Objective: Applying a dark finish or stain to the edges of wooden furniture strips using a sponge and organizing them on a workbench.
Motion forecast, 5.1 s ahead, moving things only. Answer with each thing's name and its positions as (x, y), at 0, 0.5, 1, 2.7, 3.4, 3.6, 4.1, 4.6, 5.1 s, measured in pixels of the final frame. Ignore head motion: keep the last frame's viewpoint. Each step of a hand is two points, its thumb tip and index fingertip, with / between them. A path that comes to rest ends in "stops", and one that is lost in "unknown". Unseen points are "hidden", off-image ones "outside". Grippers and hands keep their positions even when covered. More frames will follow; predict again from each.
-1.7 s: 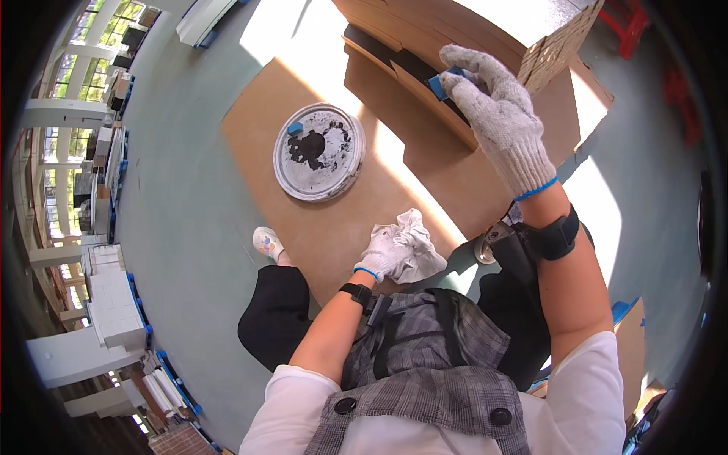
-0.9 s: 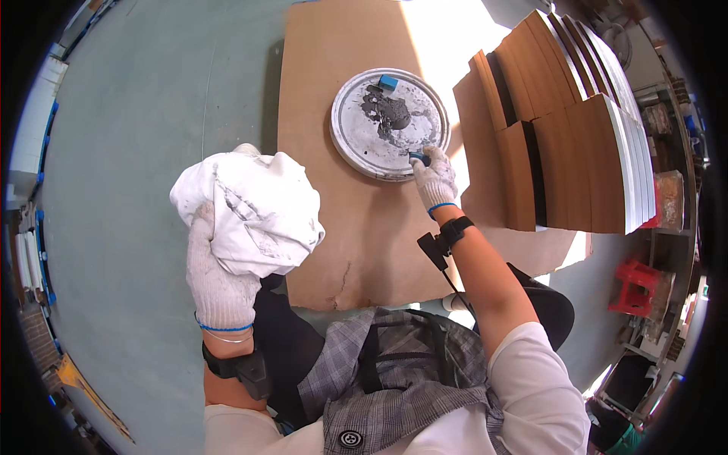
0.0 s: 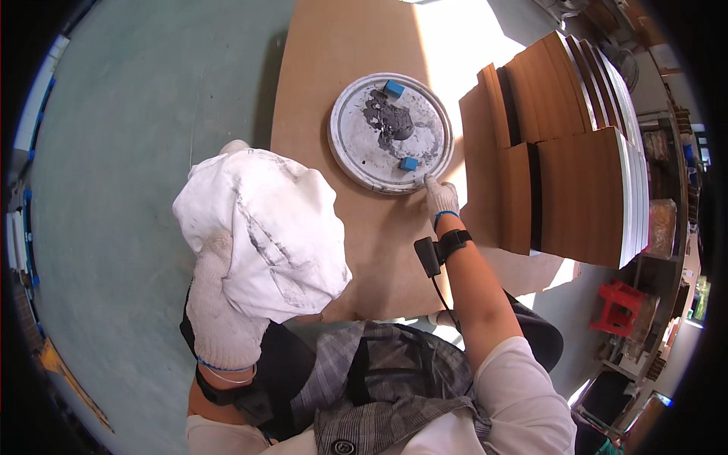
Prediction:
white cloth rag: (271, 231) (275, 231) outside (432, 375) hidden hidden hidden hidden hidden
round white lid with dark stain: (390, 133) (392, 133) (406, 146) (615, 275) (621, 192) (646, 211) hidden hidden hidden
small blue sponge: (408, 164) (408, 168) (411, 174) (567, 227) (550, 257) (545, 257) (609, 317) (615, 355) (620, 363)
left hand: (209, 234)/(244, 203) (219, 236)/(245, 211) (223, 200)/(243, 172) (238, 115)/(281, 107) unknown
right hand: (428, 175)/(436, 185) (420, 172)/(423, 179) (428, 182)/(423, 188) (574, 242)/(565, 250) (567, 257)/(558, 259) (565, 261)/(553, 267) (616, 331)/(599, 339) (612, 369)/(602, 374) (622, 374)/(611, 378)

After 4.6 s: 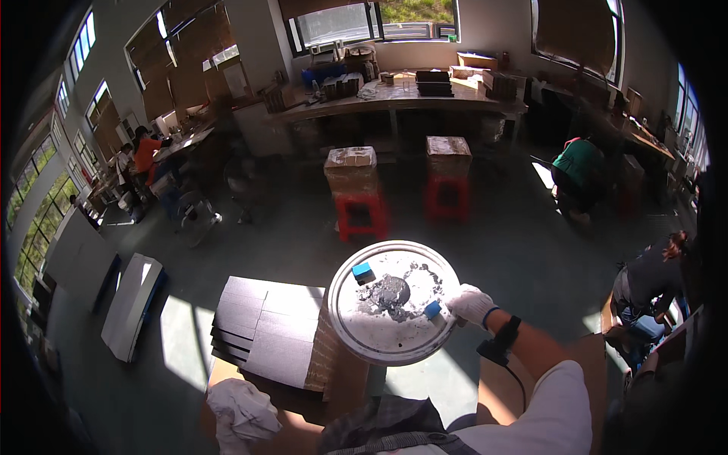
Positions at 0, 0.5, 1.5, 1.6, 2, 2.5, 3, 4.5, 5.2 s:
white cloth rag: hidden (282, 289) (344, 140) (348, 133) (350, 109) (359, 88) (359, 76) (356, 61) (392, 72)
round white lid with dark stain: (394, 301) (438, 244) (435, 153) (433, 143) (419, 117) (407, 107) (395, 98) (381, 81) (382, 72)
small blue sponge: (432, 309) (468, 256) (457, 156) (453, 146) (435, 119) (420, 107) (405, 97) (389, 79) (388, 69)
right hand: (449, 308)/(454, 317) (483, 252)/(486, 265) (466, 157)/(472, 167) (464, 147)/(468, 155) (444, 120)/(447, 127) (428, 107)/(431, 114) (413, 97)/(416, 104) (397, 84)/(399, 84) (391, 79)/(388, 80)

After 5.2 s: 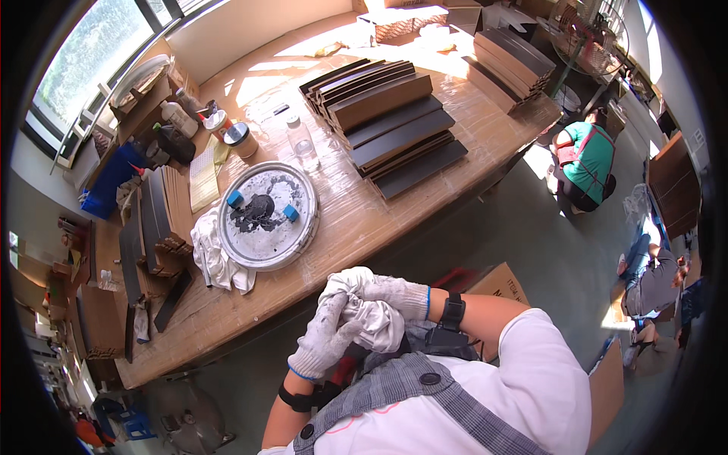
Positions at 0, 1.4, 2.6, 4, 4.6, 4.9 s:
white cloth rag: (369, 313) (473, 126) stops
left hand: (359, 323)/(344, 295) (330, 264)/(335, 252) (399, 271)/(392, 272) (575, 379)/(571, 374) (583, 409)/(579, 404) (590, 425)/(587, 421)
right hand: (352, 298)/(338, 296) (547, 329)/(542, 337) (493, 451)/(486, 454) outside outside outside

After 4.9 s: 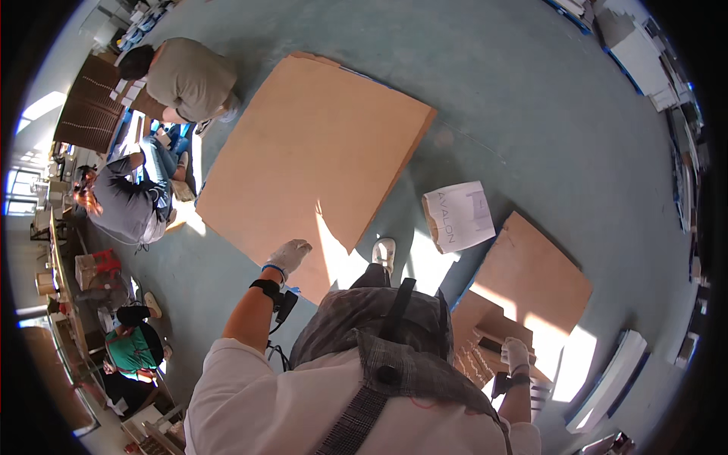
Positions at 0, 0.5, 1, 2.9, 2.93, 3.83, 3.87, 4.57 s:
white AVALON box with bucket base: (458, 217) (458, 217) (437, 208) (360, 373) (357, 379) outside outside outside
left hand: (309, 249)/(308, 246) (330, 226)/(325, 229) (411, 193)/(398, 194) (363, 419)/(322, 395) (360, 423)/(322, 400) outside outside outside
right hand: (509, 339)/(511, 343) (481, 254)/(482, 254) (471, 219)/(473, 223) (395, 244)/(384, 227) (387, 254)/(376, 237) (246, 418)/(252, 414) (244, 422)/(250, 418) (212, 441)/(217, 438)

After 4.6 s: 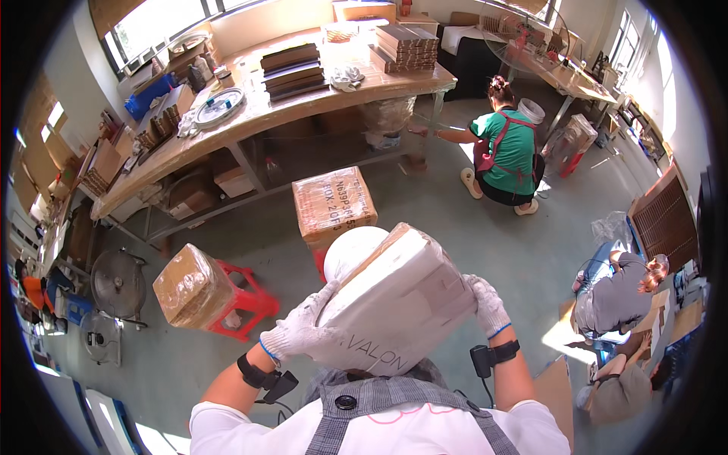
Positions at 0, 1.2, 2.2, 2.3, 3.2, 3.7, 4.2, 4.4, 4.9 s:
white AVALON box with bucket base: (392, 300) (438, 109) (435, 139) (438, 138) (428, 135) stops
left hand: (344, 334)/(332, 280) (407, 158)/(396, 160) (424, 194)/(408, 204) (429, 194)/(413, 202) (401, 222)/(390, 225) (388, 256)/(385, 269) (371, 234)/(368, 247) (377, 213)/(373, 230) (381, 175)/(374, 191)
right hand: (475, 281)/(464, 278) (483, 152)/(474, 155) (466, 171)/(462, 179) (471, 168)/(469, 175) (491, 242)/(496, 251) (495, 220)/(505, 229) (478, 182)/(488, 193) (473, 175)/(486, 187) (462, 155)/(462, 160)

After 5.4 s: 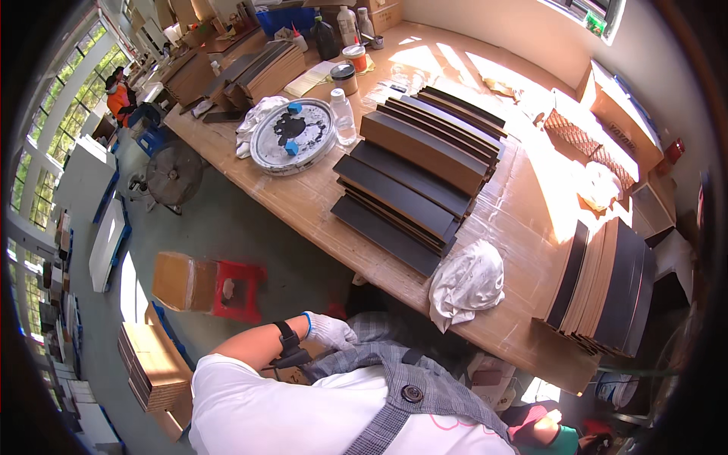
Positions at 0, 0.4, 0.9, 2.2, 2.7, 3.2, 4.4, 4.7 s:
white cloth rag: (468, 283) (468, 283) (468, 283) (468, 283) (468, 283) (468, 283) (490, 268) (499, 268)
left hand: (349, 352)/(346, 351) (288, 313)/(284, 311) (284, 329)/(278, 327) (346, 202)/(344, 199) (338, 193)/(337, 189) (336, 205)/(331, 183) (360, 197)/(363, 172) (372, 190)/(370, 166)
right hand: (465, 413)/(460, 409) (405, 412)/(400, 406) (406, 400)/(402, 395) (467, 298)/(470, 305) (461, 289)/(465, 293) (451, 281)/(462, 275) (498, 257)/(529, 251) (459, 378)/(475, 382)

